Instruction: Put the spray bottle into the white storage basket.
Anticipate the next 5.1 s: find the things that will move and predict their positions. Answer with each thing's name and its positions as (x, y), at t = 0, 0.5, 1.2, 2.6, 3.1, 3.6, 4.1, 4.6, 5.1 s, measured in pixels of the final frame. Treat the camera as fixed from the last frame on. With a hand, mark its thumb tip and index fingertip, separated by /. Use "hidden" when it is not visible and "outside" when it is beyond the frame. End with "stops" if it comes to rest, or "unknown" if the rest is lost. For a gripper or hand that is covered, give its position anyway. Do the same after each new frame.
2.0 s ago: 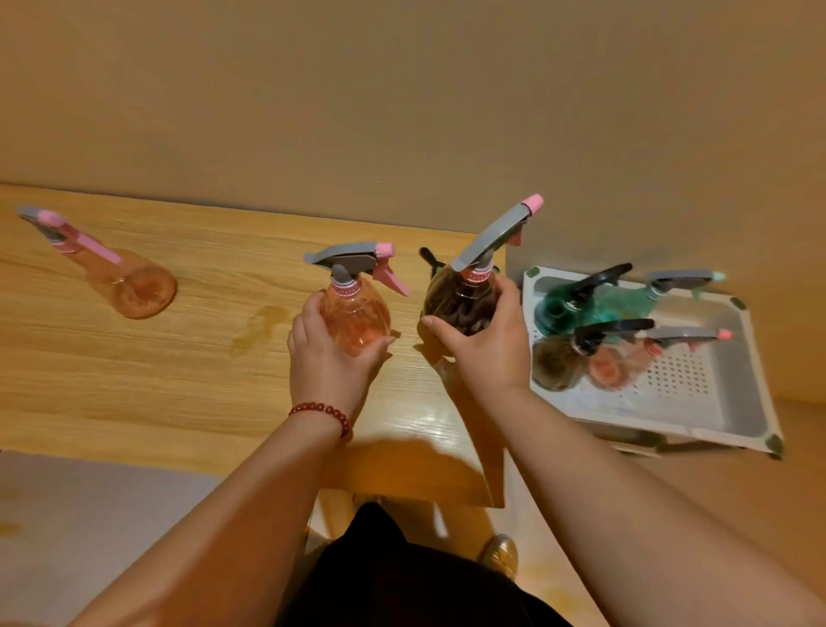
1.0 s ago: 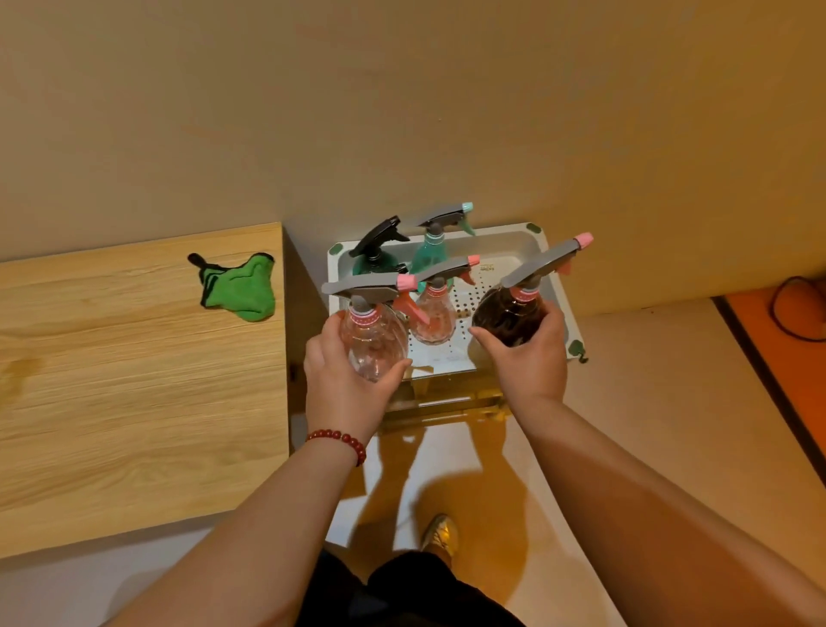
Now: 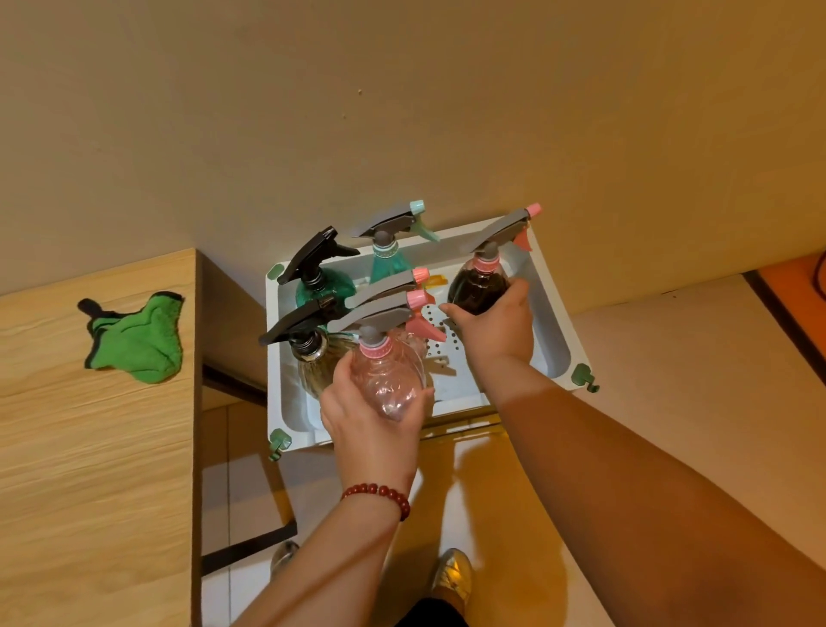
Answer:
dark brown spray bottle with grey and pink trigger: (479, 282) (472, 289) (453, 256) stops
clear pink spray bottle: (386, 367) (378, 367) (375, 365) (459, 320) stops
left hand: (429, 394)/(354, 349) (420, 393)/(345, 349) (416, 392)/(340, 350) (413, 393)/(405, 401) (414, 397)/(402, 405) (413, 398)/(404, 395) (379, 427)/(377, 418) (178, 478)/(191, 447) outside
right hand: (443, 302)/(499, 283) (463, 319)/(492, 290) (450, 306)/(479, 289) (449, 338)/(474, 310) (445, 340)/(477, 319) (452, 342)/(480, 315) (416, 403)/(428, 387) (266, 447)/(266, 419) outside

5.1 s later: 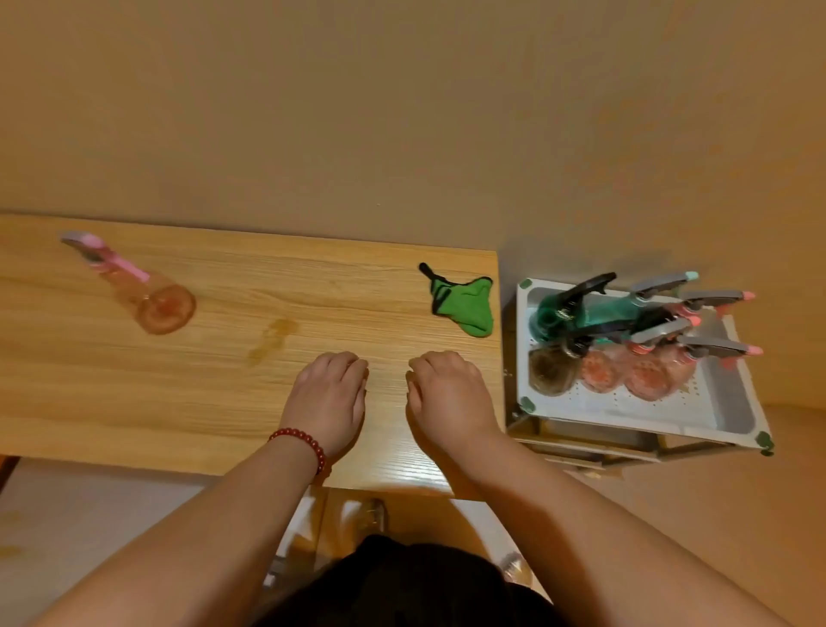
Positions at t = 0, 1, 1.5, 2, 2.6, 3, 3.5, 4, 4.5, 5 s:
clear pink spray bottle: (146, 295) (109, 285) (152, 294) (279, 281) (579, 329) (763, 388) outside (779, 382) (754, 371) (731, 374)
left hand: (353, 394)/(359, 375) (163, 317)/(95, 280) (205, 327)/(173, 292) (305, 321)/(295, 267) (560, 368)/(549, 308) (709, 406)/(696, 354) (759, 357)/(759, 319) (722, 341)/(704, 339) (724, 338)/(702, 336) (735, 349)/(700, 342)
right hand: (413, 383)/(411, 372) (242, 346)/(253, 330) (188, 303)/(201, 260) (286, 281)/(297, 258) (564, 317)/(568, 299) (740, 369)/(743, 349) (804, 386)/(819, 376) (768, 366)/(784, 360) (733, 359)/(765, 350) (725, 363)/(735, 363)

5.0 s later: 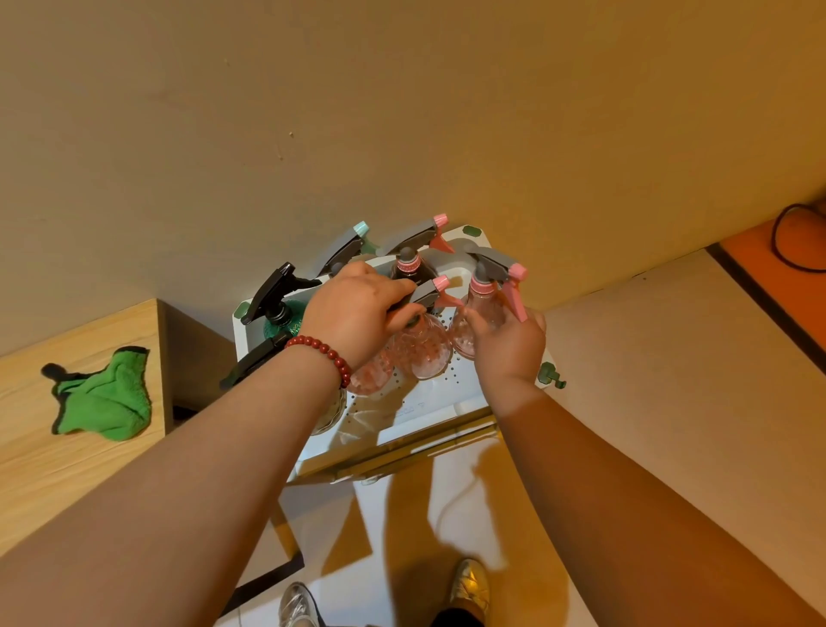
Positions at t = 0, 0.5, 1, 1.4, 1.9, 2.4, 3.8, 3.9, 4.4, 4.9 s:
clear pink spray bottle: (476, 315) (473, 317) (470, 313) (468, 309) (467, 311) (462, 308) (469, 305) (470, 305) (467, 306) (470, 297)
left hand: (421, 303)/(405, 303) (418, 309)/(407, 296) (418, 304)/(406, 297) (420, 303)/(407, 297) (419, 303)/(407, 298) (389, 304)/(376, 241) (401, 306)/(396, 243) (422, 295)/(419, 239) (415, 288)/(423, 273) (372, 303)/(369, 271)
right hand: (467, 305)/(487, 295) (460, 324)/(487, 306) (460, 337)/(488, 317) (476, 332)/(491, 320) (457, 330)/(488, 308) (427, 333)/(444, 294) (496, 263)/(490, 249) (497, 264)/(493, 254) (485, 265)/(487, 253) (417, 310)/(417, 277)

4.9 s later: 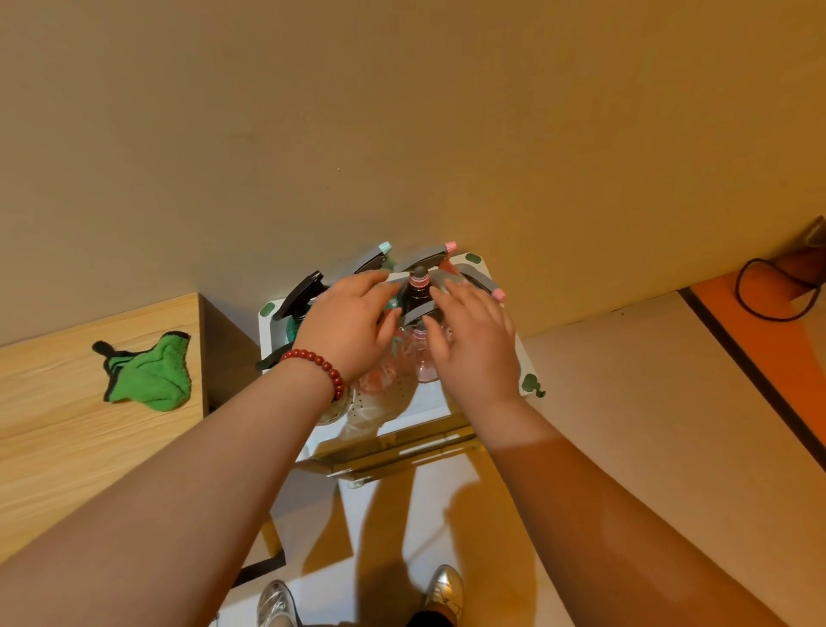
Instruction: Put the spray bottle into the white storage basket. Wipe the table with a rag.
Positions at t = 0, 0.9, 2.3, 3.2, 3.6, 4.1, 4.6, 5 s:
green rag with black trim: (150, 372) (150, 372) (150, 372) (110, 376) (70, 382) (59, 363) outside (54, 388)
left hand: (395, 309)/(394, 284) (97, 424)/(105, 387) outside outside outside outside outside outside
right hand: (431, 317)/(432, 292) (143, 430)/(146, 402) outside outside/(28, 371) outside outside outside outside

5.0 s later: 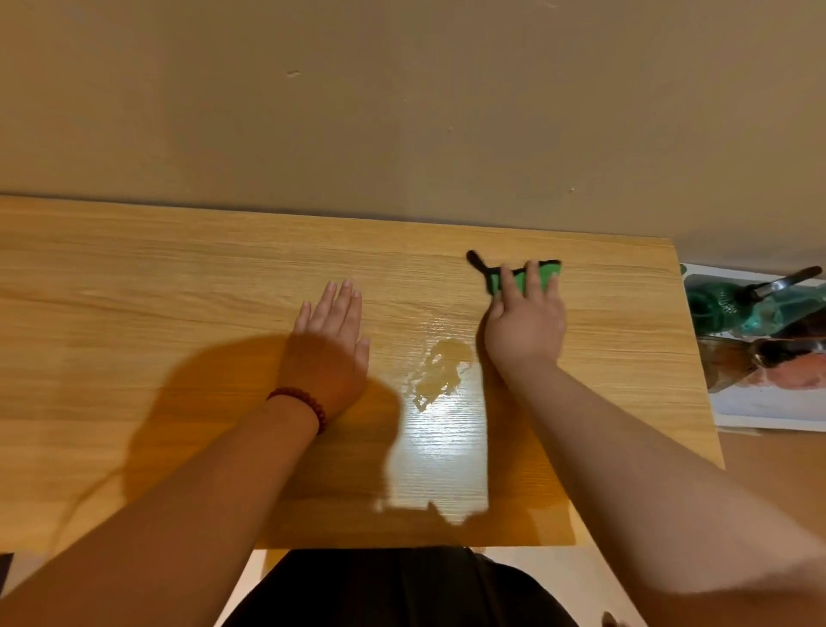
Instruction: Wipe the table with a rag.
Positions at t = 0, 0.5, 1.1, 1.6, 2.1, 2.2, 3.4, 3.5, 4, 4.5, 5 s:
green rag with black trim: (524, 281) (515, 315) (436, 397) (449, 446) (500, 472) (591, 437) (433, 433) (403, 425) (327, 396) (339, 319) (396, 347)
left hand: (362, 330)/(354, 285) (362, 378)/(336, 327) (384, 402)/(359, 348) (402, 447)/(358, 381) (467, 493)/(413, 409) (466, 503)/(414, 418) (383, 473)/(325, 381) (377, 474)/(318, 378) (340, 466)/(276, 361) (317, 450)/(256, 354) (325, 450)/(258, 352)
right hand: (503, 296)/(509, 263) (495, 337)/(500, 297) (425, 431)/(409, 388) (438, 485)/(421, 442) (503, 514)/(483, 472) (576, 461)/(567, 419) (423, 468)/(400, 423) (388, 456)/(365, 416) (330, 426)/(308, 395) (338, 345)/(321, 313) (391, 376)/(376, 348)

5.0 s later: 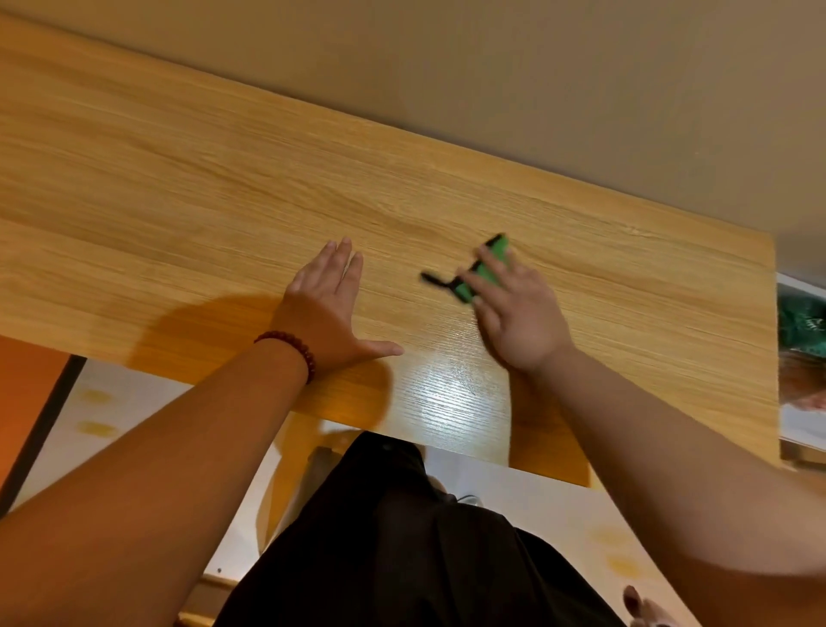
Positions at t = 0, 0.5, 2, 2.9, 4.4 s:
green rag with black trim: (484, 270) (577, 325) (599, 335) (511, 317) (644, 342)
left hand: (403, 345)/(357, 244) (501, 397)/(475, 288) (477, 388)/(447, 302) (483, 300)/(469, 261) (612, 316)/(596, 301)
right hand: (474, 295)/(461, 270) (564, 349)/(552, 316) (578, 356)/(574, 318) (517, 324)/(517, 288) (699, 297)/(687, 315)

